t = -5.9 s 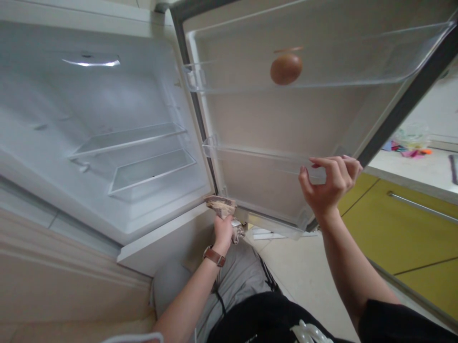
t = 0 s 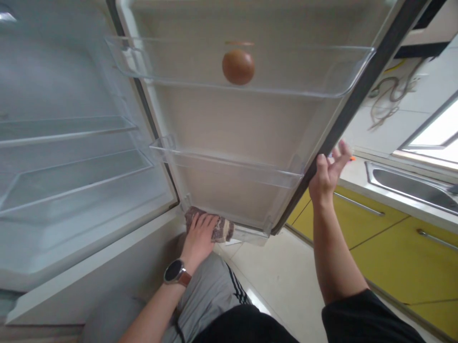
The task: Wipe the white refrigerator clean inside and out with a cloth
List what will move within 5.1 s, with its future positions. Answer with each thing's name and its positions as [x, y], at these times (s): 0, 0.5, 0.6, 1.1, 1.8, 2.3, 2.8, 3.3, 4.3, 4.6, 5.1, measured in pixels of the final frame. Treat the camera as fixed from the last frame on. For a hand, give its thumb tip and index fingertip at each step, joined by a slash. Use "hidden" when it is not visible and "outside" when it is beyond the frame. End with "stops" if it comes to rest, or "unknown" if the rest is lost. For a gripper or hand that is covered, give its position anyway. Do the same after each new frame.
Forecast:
brown patterned cloth: [210, 225] [203, 224] [207, 228] [242, 237] [254, 242] [209, 226] [252, 229] [211, 218] [237, 228] [218, 223] [203, 222]
left hand: [213, 234]/[221, 219] [205, 236]/[214, 219] [211, 236]/[219, 222] [245, 243]/[254, 233] [268, 255]/[259, 250] [212, 228]/[211, 226] [260, 236]/[267, 222] [212, 226]/[222, 213] [247, 241]/[247, 221] [225, 233]/[226, 219] [209, 230]/[213, 221]
right hand: [326, 156]/[337, 139] [285, 172]/[274, 177] [287, 172]/[276, 177] [289, 171]/[278, 180] [290, 173]/[279, 183] [290, 171]/[279, 180] [296, 162]/[288, 175] [295, 158]/[289, 171] [296, 163]/[291, 177] [295, 163]/[291, 177] [296, 168]/[290, 183]

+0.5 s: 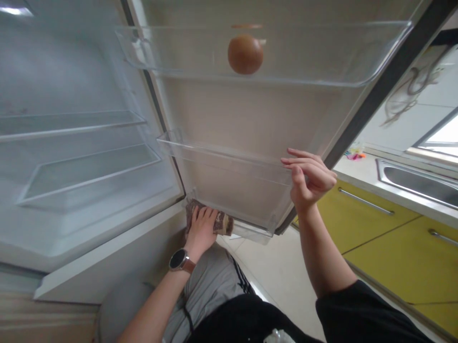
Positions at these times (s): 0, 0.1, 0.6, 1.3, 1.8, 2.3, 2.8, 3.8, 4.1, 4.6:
brown patterned cloth: [209, 218] [212, 222] [247, 231] [258, 237] [214, 220] [257, 224] [216, 213] [242, 223] [223, 218] [208, 216]
left hand: [210, 229]/[219, 214] [216, 230]/[224, 217] [249, 238]/[259, 228] [273, 250]/[263, 244] [217, 222]/[216, 221] [264, 231]/[271, 218] [217, 221]/[227, 208] [251, 236]/[251, 216] [230, 227]/[231, 213] [214, 224]/[218, 215]
right hand: [292, 167]/[281, 171] [294, 167]/[283, 172] [297, 165]/[285, 175] [298, 168]/[286, 177] [298, 165]/[286, 175] [304, 157]/[295, 170] [303, 152]/[296, 166] [304, 158]/[298, 172] [303, 158]/[298, 173] [304, 162]/[297, 178]

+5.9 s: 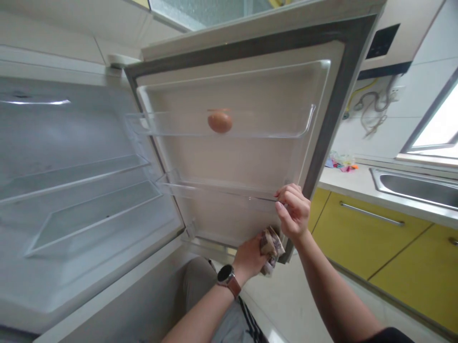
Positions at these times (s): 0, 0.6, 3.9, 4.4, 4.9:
brown patterned cloth: [270, 249] [185, 232] [232, 236] hidden hidden
white refrigerator door: [229, 162] [226, 169] [234, 169] stops
left hand: [268, 254]/[269, 241] [193, 243]/[201, 225] [234, 236]/[234, 223] unknown
right hand: [277, 203]/[281, 211] [269, 213]/[275, 222] [275, 200]/[281, 215] [275, 201]/[281, 216] [273, 204]/[280, 220]

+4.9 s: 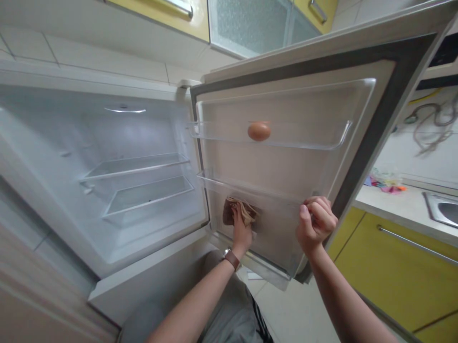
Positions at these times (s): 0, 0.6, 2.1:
brown patterned cloth: hidden [258, 217] [226, 217]

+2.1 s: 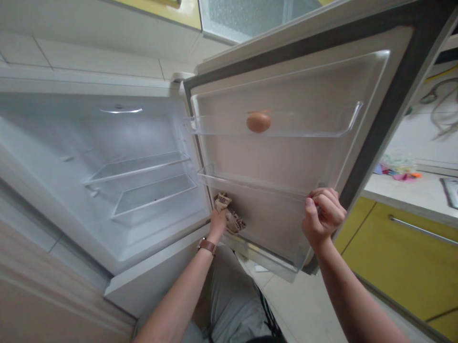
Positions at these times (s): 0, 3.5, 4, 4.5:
brown patterned cloth: [229, 214] [230, 248] hidden hidden
white refrigerator door: [266, 164] [273, 169] [278, 165] [274, 167]
left hand: [227, 209]/[226, 200] [209, 256]/[218, 246] [226, 252]/[230, 237] [236, 241]/[237, 241]
right hand: [307, 199]/[312, 215] [238, 256]/[237, 250] unknown

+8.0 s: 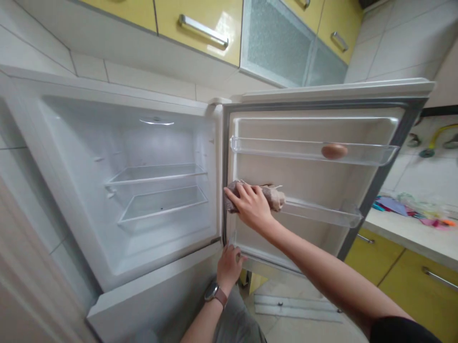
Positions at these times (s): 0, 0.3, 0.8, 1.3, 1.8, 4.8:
brown patterned cloth: [255, 197] [269, 202] [318, 213] [287, 207] [322, 225] [286, 233]
white refrigerator door: [301, 189] [291, 188] [289, 184] [286, 187] stops
right hand: [238, 203]/[226, 189] [262, 212]/[245, 204] [331, 225]/[325, 212] [280, 218]/[273, 192] [328, 249]/[311, 242] [303, 229]/[300, 226]

